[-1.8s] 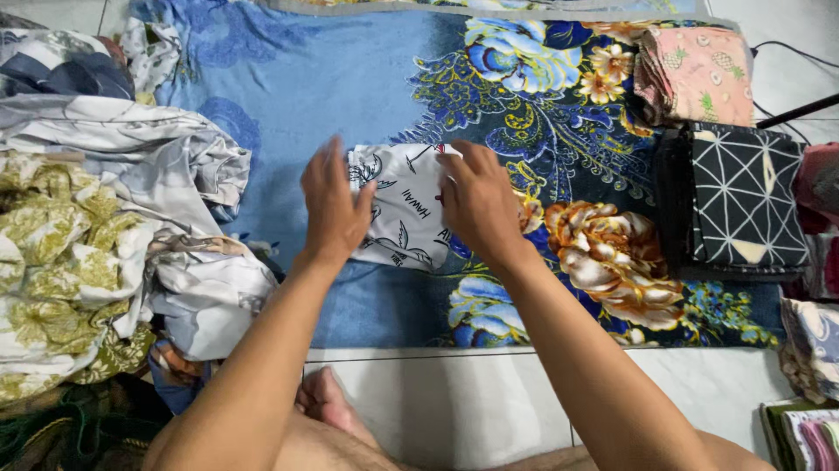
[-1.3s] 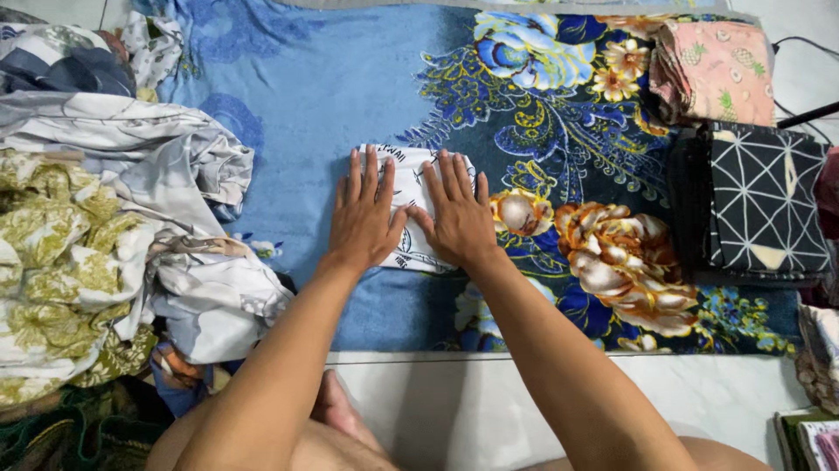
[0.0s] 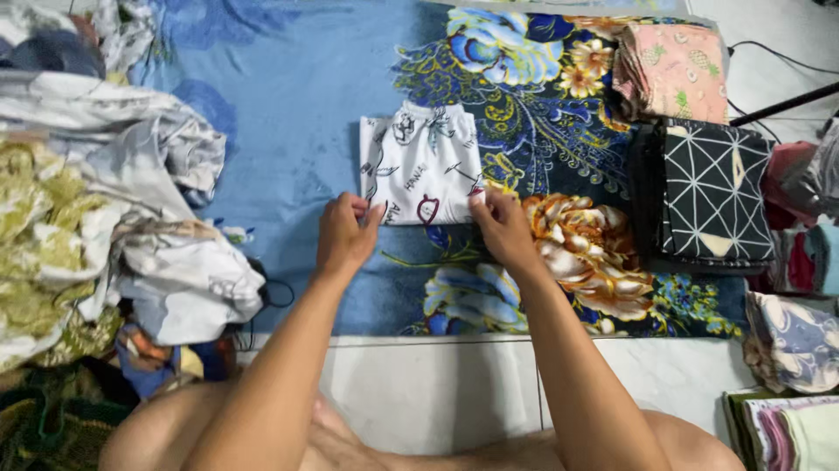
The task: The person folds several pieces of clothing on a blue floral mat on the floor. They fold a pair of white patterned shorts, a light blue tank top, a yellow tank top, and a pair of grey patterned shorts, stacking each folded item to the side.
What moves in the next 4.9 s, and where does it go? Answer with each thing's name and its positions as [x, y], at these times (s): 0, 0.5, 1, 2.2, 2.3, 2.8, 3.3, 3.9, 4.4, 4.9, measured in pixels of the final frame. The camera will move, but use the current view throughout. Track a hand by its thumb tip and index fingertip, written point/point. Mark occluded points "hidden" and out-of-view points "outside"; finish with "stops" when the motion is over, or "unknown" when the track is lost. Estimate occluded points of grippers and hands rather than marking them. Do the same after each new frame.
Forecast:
white Hawaii-print shorts: [421, 167] [432, 178] [422, 177] [412, 174] [435, 193] [445, 211] [453, 210] [623, 150] [665, 174] [643, 165]
left hand: [384, 208]/[362, 204] [389, 190]/[373, 169] [413, 170]/[390, 135] [433, 50]/[434, 31] [435, 90]/[442, 61] [445, 244]/[420, 173] [444, 230]/[378, 203] [611, 179]/[628, 180] [724, 198]/[695, 126] [720, 211]/[713, 138]
right hand: [472, 201]/[477, 215] [483, 189]/[492, 172] [416, 172]/[433, 125] [481, 144]/[478, 143] [490, 165]/[489, 158] [445, 220]/[454, 180] [496, 183]/[503, 187] [789, 143]/[774, 116] [780, 172]/[797, 155] [723, 165]/[755, 134]

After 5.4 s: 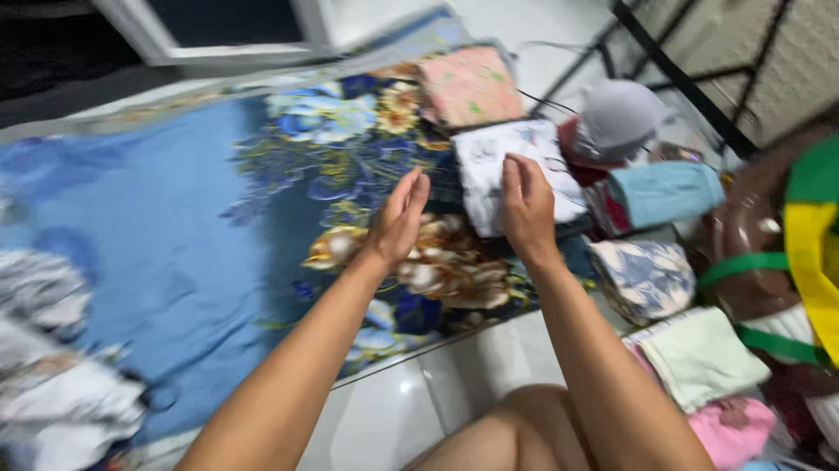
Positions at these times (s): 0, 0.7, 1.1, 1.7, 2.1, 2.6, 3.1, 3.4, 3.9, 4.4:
white and grey satin garment: [52, 366] [52, 366] [52, 366] [52, 366] outside outside outside outside outside outside
left hand: [428, 180]/[421, 167] outside outside outside outside outside outside outside outside outside
right hand: [509, 166]/[504, 161] [21, 337]/[32, 345] outside outside outside/[52, 318] outside outside outside outside [6, 328]/outside

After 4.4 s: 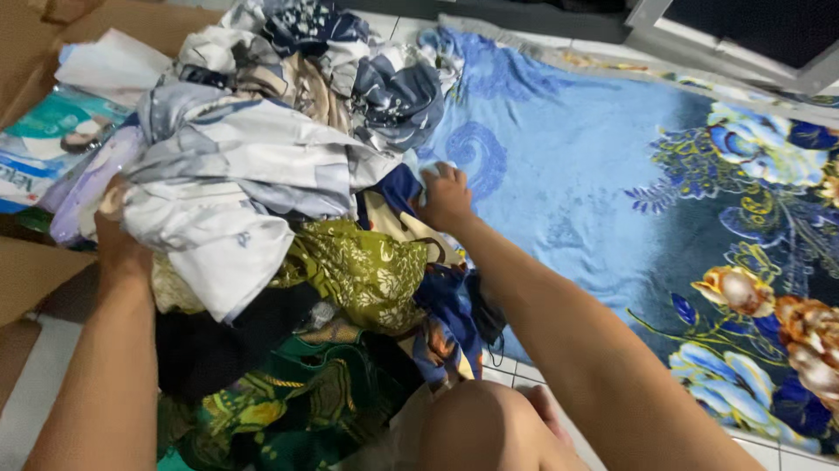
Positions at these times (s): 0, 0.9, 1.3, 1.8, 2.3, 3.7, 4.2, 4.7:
light blue tank top: [414, 167] [434, 183] [443, 190] [430, 177] [437, 189] [556, 246] [744, 283] [737, 285]
olive and white floral garment: [173, 285] [170, 233] [170, 233] [170, 233] [170, 233] [170, 233] hidden hidden
white and grey satin garment: [236, 177] [367, 235] stops
navy and grey patterned garment: [380, 89] [392, 87] [323, 84] [314, 78] [323, 77] [337, 92] stops
yellow tank top: hidden hidden hidden hidden [412, 146] hidden [464, 269] [464, 269]
grey patterned shorts: hidden hidden hidden hidden [394, 168] hidden [487, 232] [487, 232]
left hand: [169, 172]/[156, 149] [426, 178]/[462, 148] [362, 193]/[339, 136] [369, 178]/[333, 116] [366, 200]/[363, 145] [470, 232]/[468, 202] [694, 264]/[685, 246] [709, 304]/[694, 279]
right hand: [419, 202]/[423, 170] [344, 232]/[334, 199] [465, 169]/[455, 168] [402, 159]/[414, 133] [435, 194]/[438, 188] [585, 211]/[586, 201] [789, 286]/[790, 272] [757, 314]/[763, 309]

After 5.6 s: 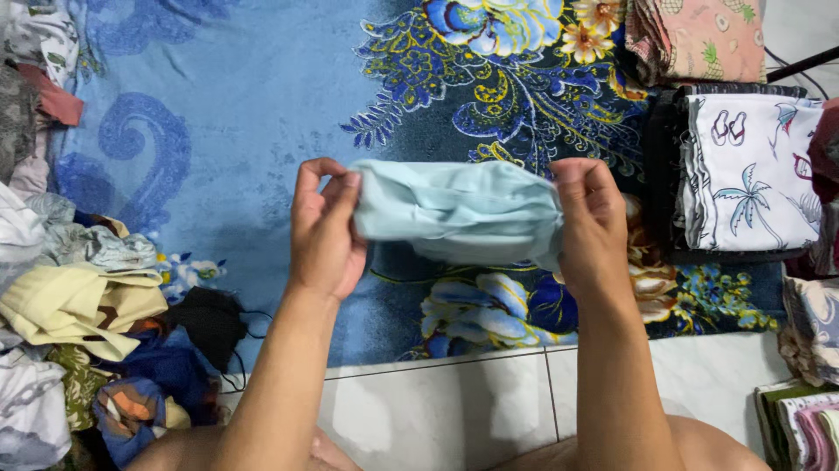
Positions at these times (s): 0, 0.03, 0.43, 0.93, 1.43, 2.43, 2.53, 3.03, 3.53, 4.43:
light blue tank top: [456, 209] [456, 209] [456, 187] [439, 179] [444, 186] [466, 197] [466, 204] [474, 229] [547, 244] [462, 172]
left hand: [352, 172]/[342, 163] [347, 172]/[338, 163] [475, 276]/[455, 208] [454, 225]/[440, 212] [456, 245]/[444, 211] [366, 197]/[362, 184] [367, 191]/[359, 177] [317, 202]/[293, 190] [298, 172]/[285, 150] [375, 228]/[370, 223]
right hand: [567, 167]/[552, 164] [577, 163]/[553, 163] [518, 197]/[509, 176] [467, 253]/[472, 185] [492, 206]/[499, 194] [560, 191]/[561, 183] [555, 194]/[559, 186] [629, 209]/[648, 199] outside [549, 229]/[544, 220]

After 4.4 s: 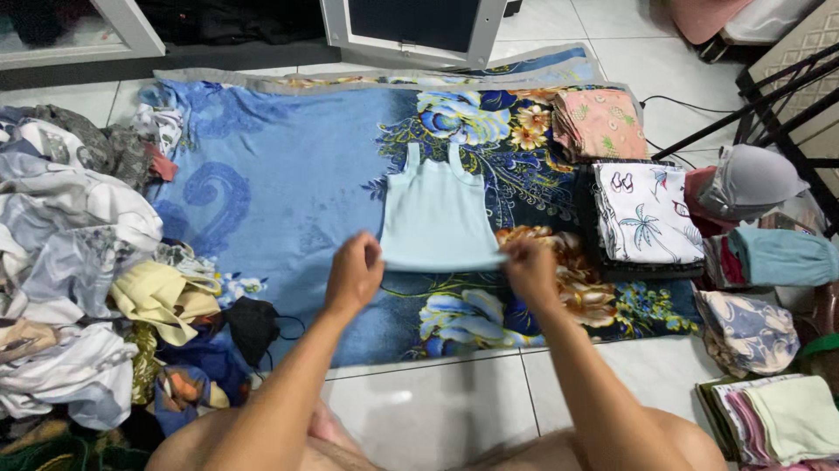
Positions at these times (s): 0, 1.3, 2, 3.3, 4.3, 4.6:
light blue tank top: [439, 216] [455, 203] [434, 229] [431, 216] [432, 202] [431, 199]
left hand: [379, 253]/[375, 249] [376, 197]/[371, 194] [374, 168]/[369, 158] [408, 314]/[413, 288] [412, 171]/[402, 156] [397, 206]/[378, 193]
right hand: [505, 259]/[501, 252] [533, 211]/[539, 203] [489, 166]/[493, 162] [466, 297]/[460, 287] [460, 171]/[464, 158] [485, 205]/[490, 207]

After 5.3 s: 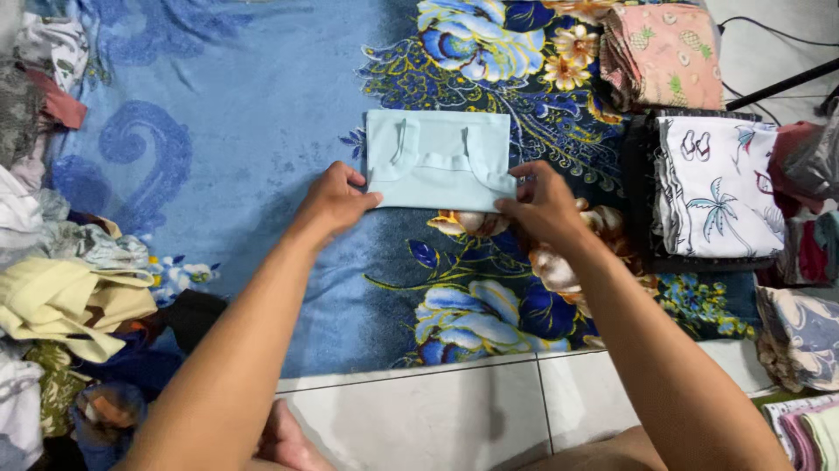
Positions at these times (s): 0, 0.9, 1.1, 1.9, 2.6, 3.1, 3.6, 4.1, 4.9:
light blue tank top: [439, 162] [446, 170] [442, 169] [436, 174] [434, 171] [439, 172] [475, 160] stops
left hand: [381, 198]/[360, 183] [407, 133]/[396, 128] [404, 127]/[394, 122] [411, 186]/[409, 175] [426, 192]/[408, 142] [400, 202]/[357, 176] [455, 176]/[453, 150] [472, 174]/[461, 127] [481, 194]/[469, 139]
right hand: [498, 204]/[515, 174] [477, 128]/[476, 122] [473, 120]/[475, 115] [473, 172]/[474, 165] [451, 175]/[460, 144] [440, 183]/[442, 146] [482, 155]/[465, 132] [495, 172]/[493, 136] [502, 175]/[503, 140]

